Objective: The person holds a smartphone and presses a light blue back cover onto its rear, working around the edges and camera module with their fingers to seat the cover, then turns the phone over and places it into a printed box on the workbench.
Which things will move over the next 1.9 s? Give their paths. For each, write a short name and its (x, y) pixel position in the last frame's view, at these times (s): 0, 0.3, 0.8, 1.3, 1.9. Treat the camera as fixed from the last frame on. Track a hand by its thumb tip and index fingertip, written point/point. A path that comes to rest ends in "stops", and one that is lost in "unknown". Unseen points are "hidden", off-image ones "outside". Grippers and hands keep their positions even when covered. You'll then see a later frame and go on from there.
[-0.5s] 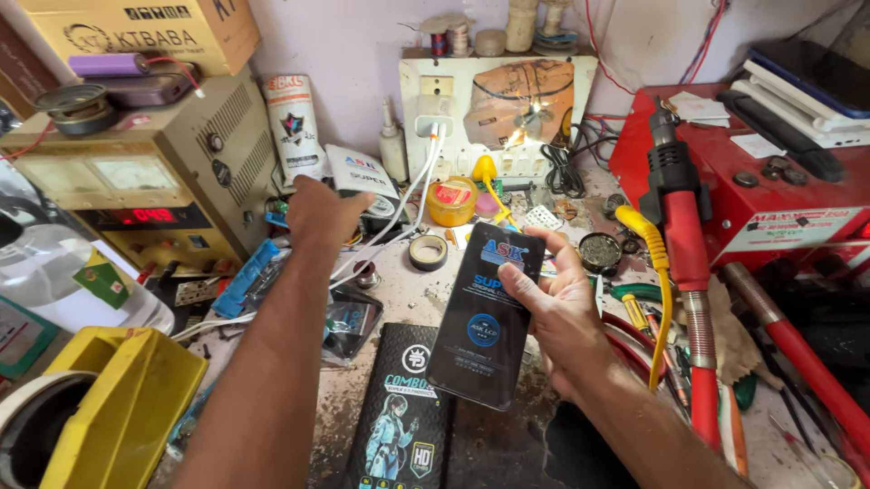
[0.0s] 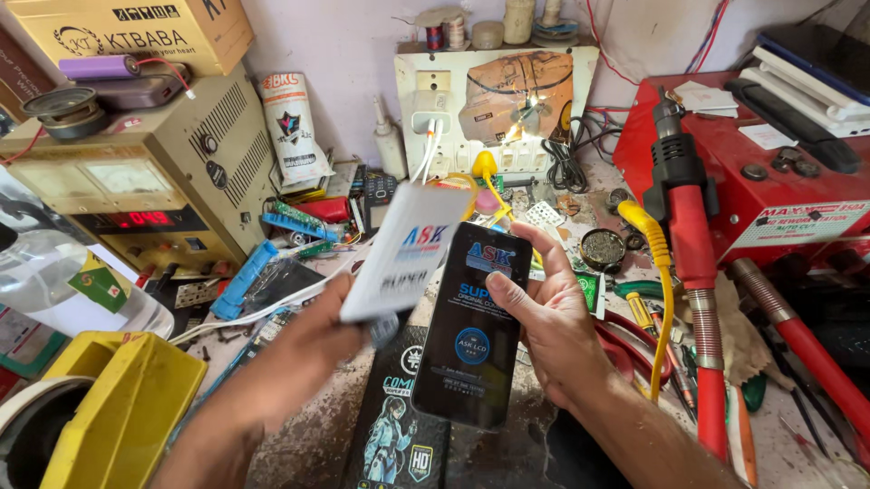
black phone screen with blue print: (474, 326) (457, 364) (534, 264) (508, 261) hidden
white ASK LCD packaging sleeve: (405, 251) (400, 292) (401, 330) (457, 322) (445, 308)
left hand: (369, 338)/(376, 269) (428, 356)/(409, 274) (374, 396)/(364, 277) (462, 387)/(407, 282) (452, 358)/(405, 286)
right hand: (494, 279)/(510, 231) (465, 314)/(470, 250) (575, 235)/(602, 214) (526, 261)/(551, 231) (488, 287)/(484, 273)

